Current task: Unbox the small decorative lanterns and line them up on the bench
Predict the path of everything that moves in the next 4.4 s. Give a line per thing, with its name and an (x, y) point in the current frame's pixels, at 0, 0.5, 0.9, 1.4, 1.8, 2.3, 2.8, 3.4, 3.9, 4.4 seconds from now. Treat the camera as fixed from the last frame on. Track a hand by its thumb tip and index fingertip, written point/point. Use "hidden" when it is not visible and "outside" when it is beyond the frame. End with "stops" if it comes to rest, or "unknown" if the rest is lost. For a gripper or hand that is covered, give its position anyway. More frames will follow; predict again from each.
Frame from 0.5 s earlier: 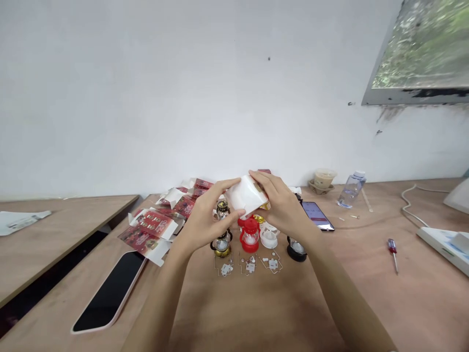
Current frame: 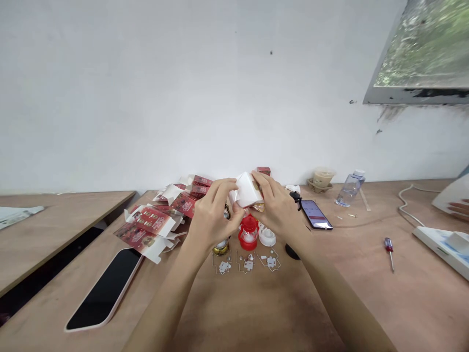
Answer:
red Christmas lantern box: (248, 190) (251, 191) (253, 203) (246, 202) (249, 207) (253, 208) (252, 210) hidden hidden (175, 181)
left hand: (233, 202)/(240, 190) (227, 202)/(234, 204) (239, 207)/(245, 194) (232, 205)/(234, 199) (231, 211)/(242, 196) (221, 188)/(230, 180) (244, 200)/(242, 193) unknown
right hand: (251, 202)/(250, 171) (260, 205)/(252, 176) (267, 211)/(248, 188) (267, 208)/(239, 188) (265, 210)/(242, 186) (263, 197)/(269, 209) (262, 187)/(266, 203) (284, 180)/(283, 173) (288, 189)/(287, 182) (328, 215)/(331, 203)

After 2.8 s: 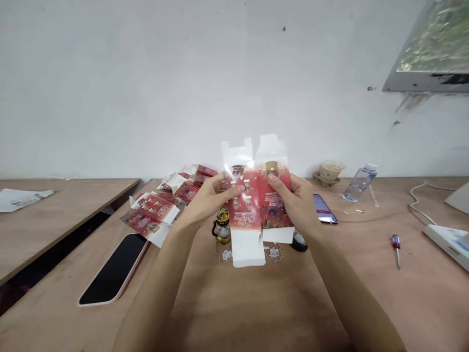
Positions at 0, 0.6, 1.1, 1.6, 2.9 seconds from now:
red Christmas lantern box: (257, 199) hidden hidden (177, 170) (177, 170)
black mini lantern: (300, 241) (300, 241) (300, 241) (300, 241) (255, 253)
right hand: (268, 177)/(272, 193) (292, 169)/(292, 163) (295, 180)/(294, 173) (334, 209)/(338, 197) (262, 262)/(277, 241)

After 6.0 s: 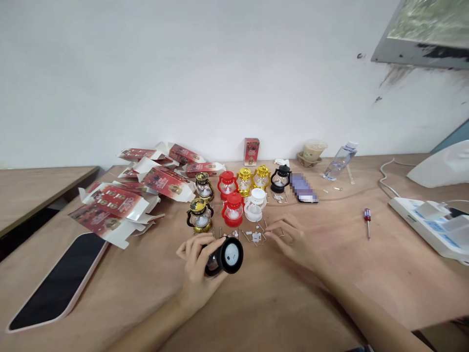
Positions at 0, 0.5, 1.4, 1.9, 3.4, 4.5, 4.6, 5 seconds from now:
black mini lantern: (224, 258) (229, 265) (229, 260) (233, 262) (234, 274) (235, 276) (235, 276) (235, 270)
small white battery cover: (232, 255) (241, 264) (239, 256) (242, 259) (244, 273) (246, 276) (246, 275) (245, 269)
left hand: (228, 256)/(225, 242) (236, 265)/(238, 250) (233, 260)/(234, 242) (237, 267)/(240, 242) (233, 278)/(244, 252) (232, 283)/(244, 254) (233, 282)/(244, 253) (235, 277)/(244, 248)
right hand: (268, 236)/(266, 235) (251, 256)/(243, 260) (265, 230)/(263, 232) (250, 266)/(245, 264) (245, 283)/(242, 257) (250, 288)/(244, 263) (250, 286)/(243, 262) (248, 276)/(241, 257)

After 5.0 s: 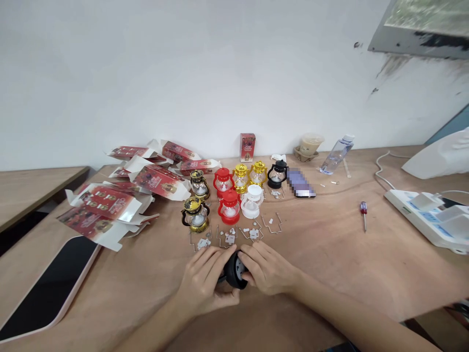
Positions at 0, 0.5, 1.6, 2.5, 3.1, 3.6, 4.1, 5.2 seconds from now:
black mini lantern: (232, 270) (233, 268) (231, 266) (231, 266) (232, 267) (227, 260) (216, 255) (228, 276)
small white battery cover: (241, 269) (251, 250) (269, 222) stops
left hand: (232, 277)/(240, 247) (232, 275)/(238, 247) (229, 273)/(238, 244) (228, 273)/(238, 243) (229, 273)/(239, 245) (227, 267)/(229, 237) (230, 267)/(244, 254) (242, 303)/(256, 305)
right hand: (244, 275)/(238, 256) (259, 247)/(252, 249) (244, 263)/(242, 262) (244, 264)/(240, 260) (245, 266)/(243, 267) (272, 219)/(272, 225) (249, 241)/(241, 246) (276, 218)/(270, 220)

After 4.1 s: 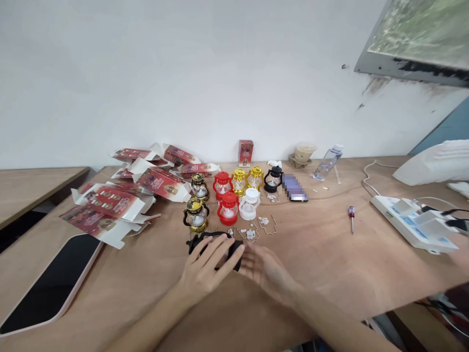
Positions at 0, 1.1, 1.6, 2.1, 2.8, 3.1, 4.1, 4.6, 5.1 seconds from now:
black mini lantern: (216, 251) (229, 270) (229, 267) (229, 266) (229, 266) (230, 267) (230, 268) (240, 280) (285, 201)
left hand: (229, 262)/(242, 251) (240, 295)/(252, 296) (239, 291)/(253, 292) (238, 289)/(252, 290) (238, 292)/(253, 291) (238, 293)/(254, 290) (239, 294)/(253, 291) (250, 316)/(264, 318) (248, 305)/(260, 285)
right hand: (247, 239)/(240, 245) (272, 220)/(266, 222) (272, 215)/(259, 220) (272, 220)/(265, 220) (271, 211)/(268, 209) (262, 224)/(262, 224) (261, 228)/(256, 226) (249, 286)/(226, 248) (286, 201)/(284, 186)

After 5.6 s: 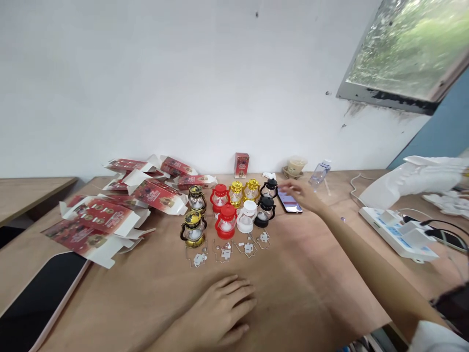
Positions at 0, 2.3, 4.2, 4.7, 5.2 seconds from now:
red Christmas lantern box: (241, 164) (248, 266) (222, 316) (226, 316) (213, 327)
flattened red carton: (158, 196) (133, 183) stops
left hand: (250, 329)/(259, 305) (123, 183)/(144, 172) unknown
right hand: (283, 191)/(277, 189) (271, 235)/(258, 231) (261, 325)/(252, 293) (261, 326)/(254, 292) (273, 316)/(262, 294)

